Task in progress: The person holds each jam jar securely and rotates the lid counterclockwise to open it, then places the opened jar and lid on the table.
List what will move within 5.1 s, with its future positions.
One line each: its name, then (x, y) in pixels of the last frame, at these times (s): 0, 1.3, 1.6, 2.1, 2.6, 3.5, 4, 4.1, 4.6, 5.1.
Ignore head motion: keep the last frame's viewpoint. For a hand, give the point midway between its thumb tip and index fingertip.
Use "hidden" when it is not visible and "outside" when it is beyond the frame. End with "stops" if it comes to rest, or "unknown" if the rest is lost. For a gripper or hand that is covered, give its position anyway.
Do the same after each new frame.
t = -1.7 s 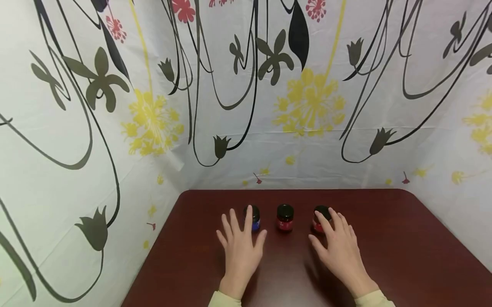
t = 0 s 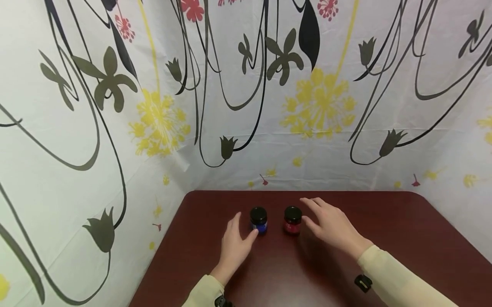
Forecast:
black jar lid with white underside: (258, 214) (258, 214) (258, 213) (258, 212) (258, 212) (258, 207) (262, 206) (264, 206) (267, 209) (273, 209)
left hand: (253, 222) (260, 217) (262, 216) (264, 221) (265, 221) (264, 214) (266, 215) (267, 215) (270, 216) (276, 217)
right hand: (306, 209) (287, 205) (283, 205) (279, 203) (280, 203) (276, 200) (274, 202) (275, 203) stops

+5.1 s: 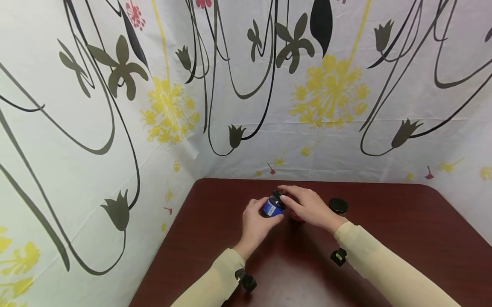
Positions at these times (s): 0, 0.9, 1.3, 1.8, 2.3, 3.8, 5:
jam jar with blue label: (272, 207) (278, 212) (281, 215) (284, 218) (284, 219) stops
black jar lid with white underside: (278, 198) (283, 204) (286, 206) (289, 208) (289, 210) stops
left hand: (282, 206) (288, 211) (291, 216) (293, 216) (293, 217) (291, 220) (290, 221)
right hand: (285, 193) (286, 198) (289, 202) (291, 204) (291, 205) (289, 209) (288, 210)

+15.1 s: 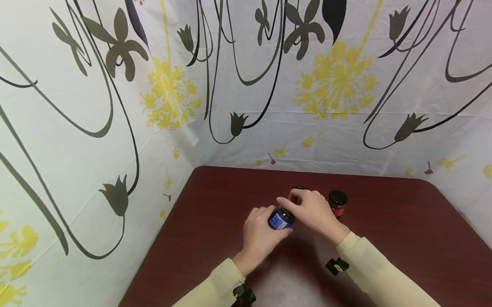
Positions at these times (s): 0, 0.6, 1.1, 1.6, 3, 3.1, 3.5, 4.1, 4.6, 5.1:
jam jar with blue label: (281, 219) (281, 221) (281, 223) (282, 223) (274, 220) (273, 220) (264, 218) (251, 215) (241, 212) (234, 215)
black jar lid with white underside: (288, 209) (290, 212) (291, 213) (293, 214) (296, 210) (297, 210) (305, 212) (314, 216) (329, 224) (349, 230)
left hand: (291, 219) (292, 221) (291, 222) (292, 224) (282, 221) (281, 221) (272, 219) (259, 216) (249, 213) (242, 216)
right hand: (288, 204) (290, 206) (290, 208) (291, 210) (297, 211) (298, 211) (307, 215) (320, 219) (338, 228) (357, 236)

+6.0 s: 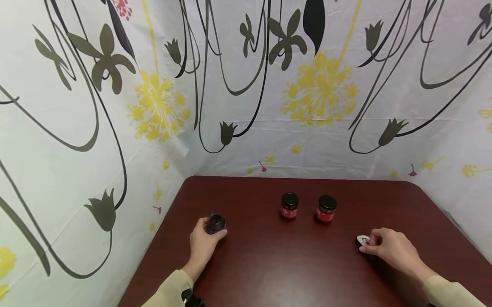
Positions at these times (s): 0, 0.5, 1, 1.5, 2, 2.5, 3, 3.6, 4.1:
black jar lid with white underside: (364, 241) (374, 245) stops
left hand: (223, 225) (222, 225) (222, 226) (222, 226) (222, 222) (220, 213) (221, 206) (229, 201) (235, 201)
right hand: (371, 248) (372, 244) (373, 244) (372, 245) (372, 242) (375, 234) (375, 223) (370, 212) (359, 206)

